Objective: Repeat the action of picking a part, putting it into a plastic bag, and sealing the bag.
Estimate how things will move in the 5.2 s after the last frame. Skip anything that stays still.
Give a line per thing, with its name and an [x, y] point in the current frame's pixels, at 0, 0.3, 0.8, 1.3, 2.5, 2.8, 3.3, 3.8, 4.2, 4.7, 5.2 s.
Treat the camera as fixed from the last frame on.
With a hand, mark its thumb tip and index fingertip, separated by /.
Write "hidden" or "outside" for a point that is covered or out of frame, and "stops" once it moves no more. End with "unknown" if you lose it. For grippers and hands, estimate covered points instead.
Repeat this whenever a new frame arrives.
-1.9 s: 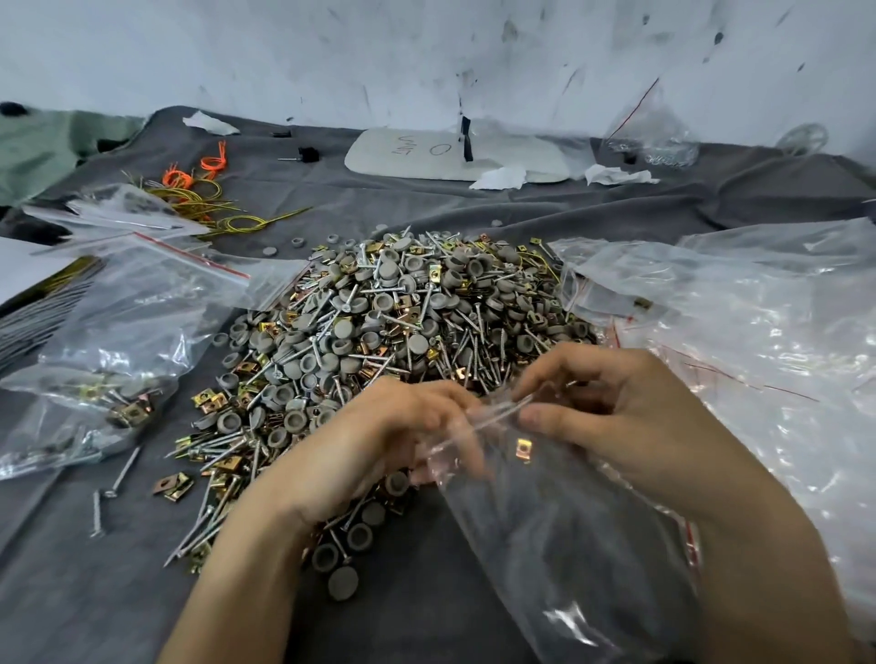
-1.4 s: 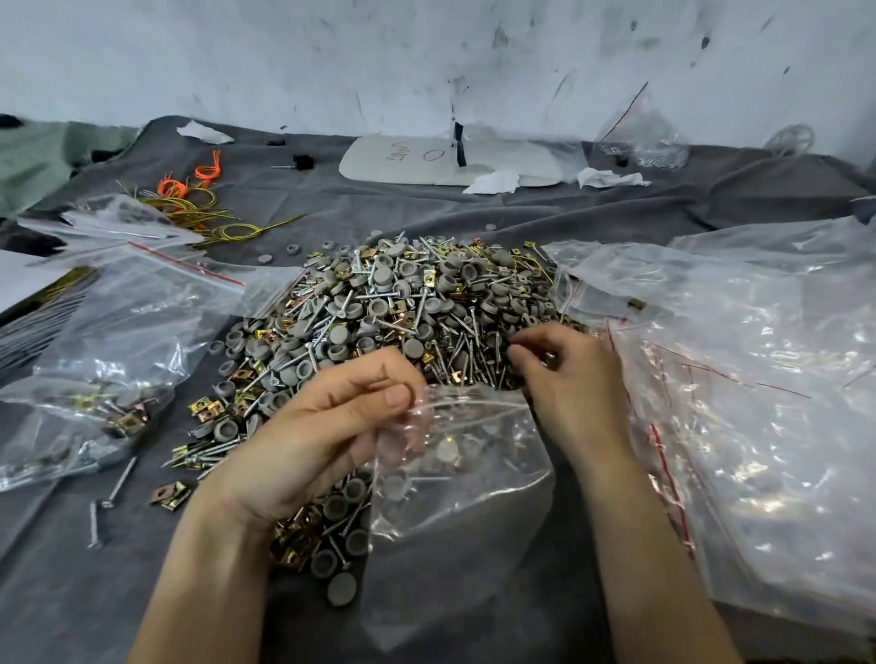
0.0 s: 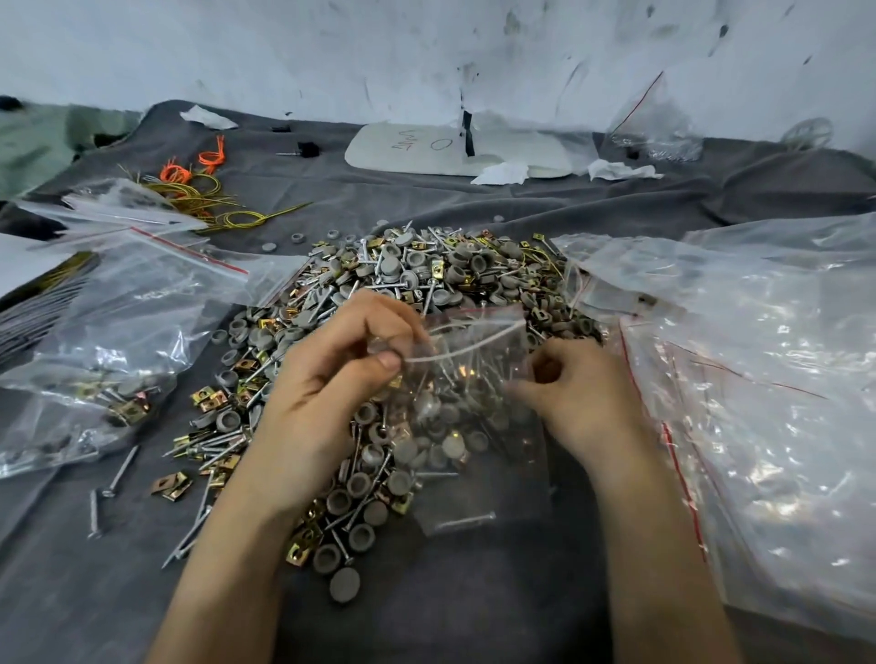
small clear zip bag: [472, 424] [462, 422] [505, 451] [469, 408] [471, 413] [516, 438] [499, 435] [487, 423] [415, 389] [424, 398] [440, 410]
silver screw: [465, 520] [457, 521] [481, 539] [460, 509] [455, 511] [482, 533] [468, 520] [436, 513] hidden hidden hidden
silver screw: hidden hidden [507, 316] [431, 500] [426, 501] [456, 520] [443, 507] hidden hidden hidden hidden
silver screw: hidden hidden hidden hidden hidden [566, 260] [529, 382] [492, 505] hidden hidden hidden
left hand: [397, 363]/[418, 366] [384, 353]/[407, 352] [456, 385]/[472, 395] [391, 358]/[423, 346] [405, 355]/[436, 347] [472, 390]/[493, 396] [472, 392]/[488, 398] [441, 375]/[458, 385] [349, 332]/[377, 322] [369, 333]/[397, 325] [388, 342]/[420, 334]
right hand: [498, 381]/[518, 385] [512, 376]/[516, 364] [502, 297]/[510, 281] [568, 377]/[565, 369] [580, 338]/[575, 334] [571, 281]/[561, 236] [561, 385]/[548, 405] [560, 325]/[556, 334] [498, 382]/[507, 382] [481, 367]/[496, 374] [545, 328]/[560, 323]

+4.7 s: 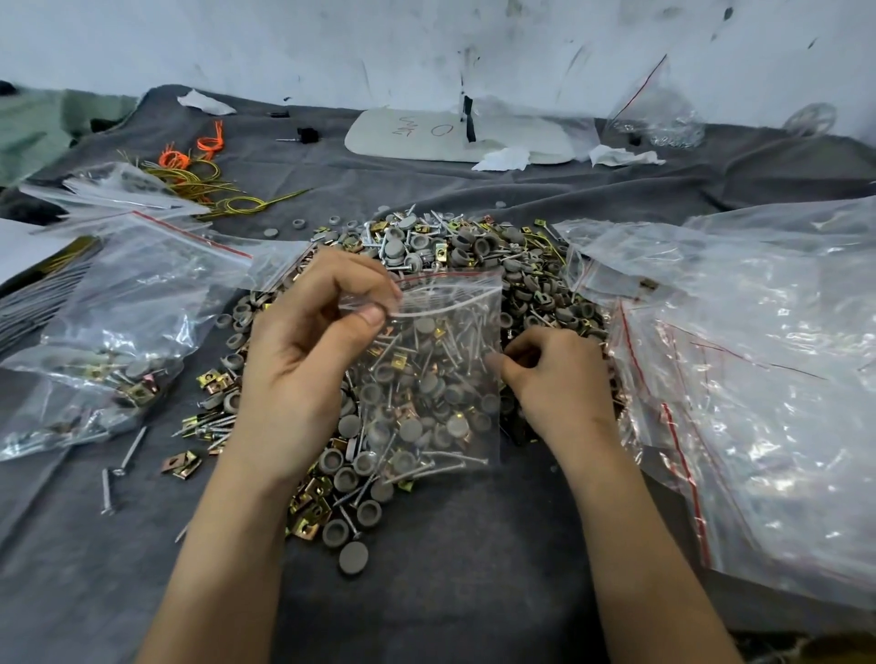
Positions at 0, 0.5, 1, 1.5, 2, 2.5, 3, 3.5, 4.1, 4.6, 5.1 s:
small clear zip bag: [431, 372] [448, 384] [477, 390] [453, 369] [433, 363] [477, 388] [476, 384] [424, 354] [434, 365] [450, 368] [496, 371]
silver screw: hidden [568, 286] [477, 460] hidden hidden hidden hidden hidden hidden hidden hidden
left hand: [376, 310]/[405, 300] [396, 318]/[428, 309] [443, 345]/[463, 356] [397, 316]/[428, 313] [378, 306]/[406, 298] [449, 341]/[467, 355] [434, 328]/[455, 333] [365, 302]/[389, 296] [378, 310]/[405, 300] [395, 317]/[429, 306] [444, 331]/[477, 335]
right hand: [484, 349]/[499, 356] [549, 308]/[564, 303] [520, 298]/[511, 248] [490, 370]/[499, 375] [485, 357]/[495, 366] [539, 296]/[541, 280] [560, 264]/[546, 262] [495, 384]/[483, 378] [484, 354]/[495, 344] [529, 299]/[541, 289] [594, 233]/[602, 218]

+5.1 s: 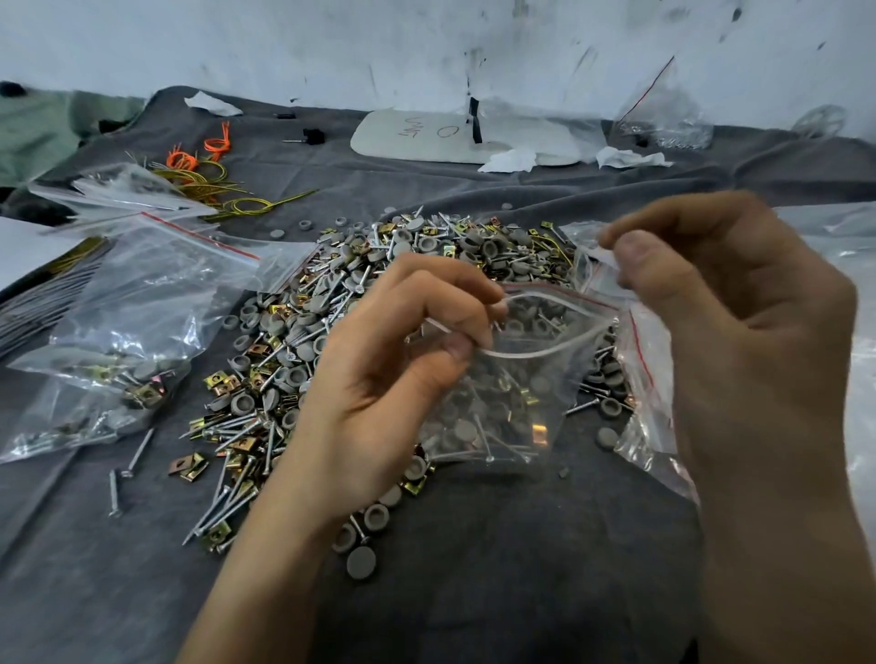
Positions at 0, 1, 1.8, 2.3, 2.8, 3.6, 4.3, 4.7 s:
small clear zip bag: [509, 376] [527, 397] [517, 391] [460, 352] [457, 355] [496, 370] [448, 361] [444, 364]
left hand: [456, 336]/[489, 340] [472, 345]/[505, 346] [472, 340]/[508, 342] [397, 308]/[434, 292] [397, 305]/[430, 297] [437, 331]/[472, 337] [385, 297]/[416, 287] [380, 300]/[415, 289]
right hand: [610, 237]/[619, 222] [604, 264]/[590, 225] [565, 298]/[544, 254] [527, 396]/[513, 387] [534, 374]/[519, 368] [581, 275]/[561, 261] [521, 410]/[513, 398] [503, 396]/[497, 396]

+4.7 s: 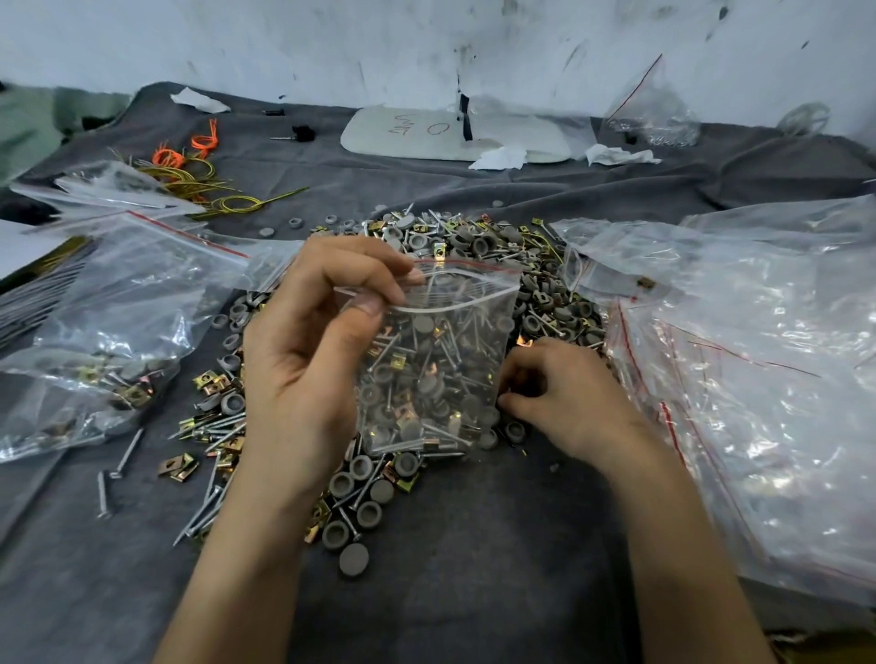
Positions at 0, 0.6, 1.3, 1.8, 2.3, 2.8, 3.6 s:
small clear zip bag: [434, 360] [479, 376] [427, 358] [420, 356] [423, 357] [424, 361] [444, 388]
brass clip nut: hidden hidden hidden [524, 357] [522, 358] [512, 348] [478, 318]
left hand: [370, 297]/[404, 286] [423, 314]/[453, 325] [352, 291]/[385, 281] [351, 289]/[377, 277] [356, 290]/[383, 282] [356, 292]/[386, 285] [473, 323]/[485, 286]
right hand: [494, 393]/[489, 392] [575, 262]/[565, 252] [488, 376]/[488, 359] [529, 351]/[531, 330] [526, 354]/[519, 340] [526, 338]/[527, 332] [500, 330]/[475, 310]

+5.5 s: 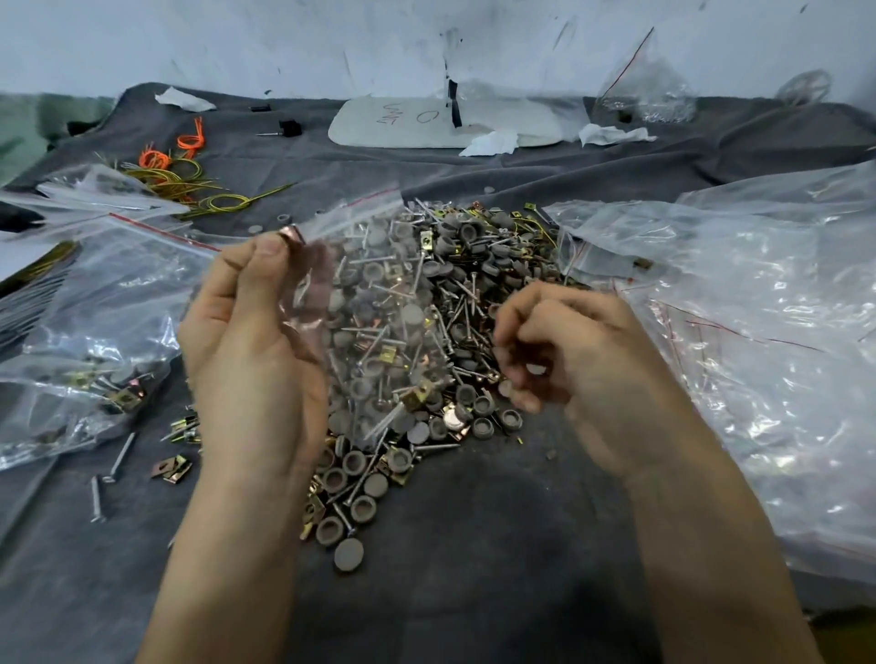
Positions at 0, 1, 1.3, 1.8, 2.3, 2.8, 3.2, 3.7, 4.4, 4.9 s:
small clear zip bag: [372, 318] [348, 327] [354, 324] [384, 318] [422, 342] [456, 355] [499, 359] [513, 370] [468, 354] [466, 356]
brass clip nut: [292, 237] [248, 258] [251, 259] [291, 251] [399, 271] hidden hidden hidden hidden hidden
left hand: [286, 258]/[298, 254] [242, 263]/[245, 265] [246, 263]/[252, 266] [275, 251]/[285, 260] [389, 268]/[399, 261] [438, 290]/[445, 273] [495, 340]/[496, 345] [510, 332]/[514, 334] [446, 301]/[458, 302] [444, 303]/[453, 304]
right hand: [505, 330]/[494, 347] [427, 377]/[414, 354] [444, 396]/[413, 353] [467, 374]/[455, 366] [506, 286]/[493, 229] [480, 327]/[478, 319] [647, 254]/[641, 205] [537, 262]/[527, 197] [551, 314]/[543, 295] [535, 306]/[540, 303]

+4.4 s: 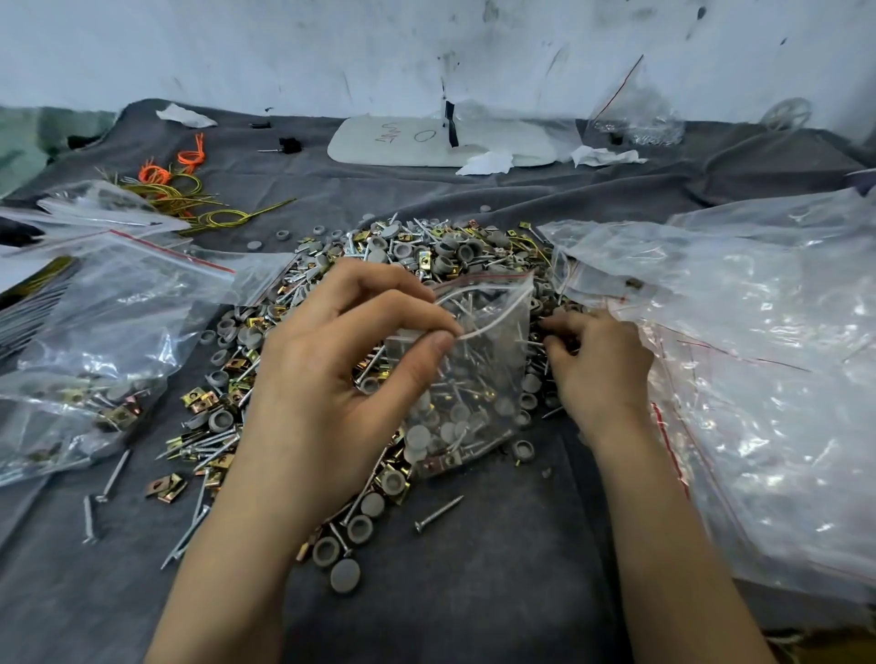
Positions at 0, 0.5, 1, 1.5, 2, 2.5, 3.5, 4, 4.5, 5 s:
small clear zip bag: [468, 376] [467, 378] [471, 380] [474, 375] [425, 366] [421, 366] [419, 348] [517, 375] [536, 375] [517, 378]
gray plastic cap: hidden hidden hidden hidden hidden hidden [481, 419] [607, 319] hidden hidden
left hand: [447, 325]/[458, 325] [445, 327]/[454, 327] [452, 332]/[462, 332] [454, 330]/[468, 329] [372, 294]/[384, 288] [376, 304]/[380, 296] [355, 269]/[346, 261] [499, 352]/[501, 357] [507, 350]/[520, 347] [485, 335]/[495, 335]
right hand: [547, 332]/[539, 314] [531, 324]/[536, 321] [558, 286]/[561, 274] [608, 238]/[609, 231] [548, 362]/[536, 356] [511, 391]/[521, 377] [482, 421]/[473, 420] [599, 321]/[600, 309] [697, 226]/[698, 188] [574, 439]/[572, 424]

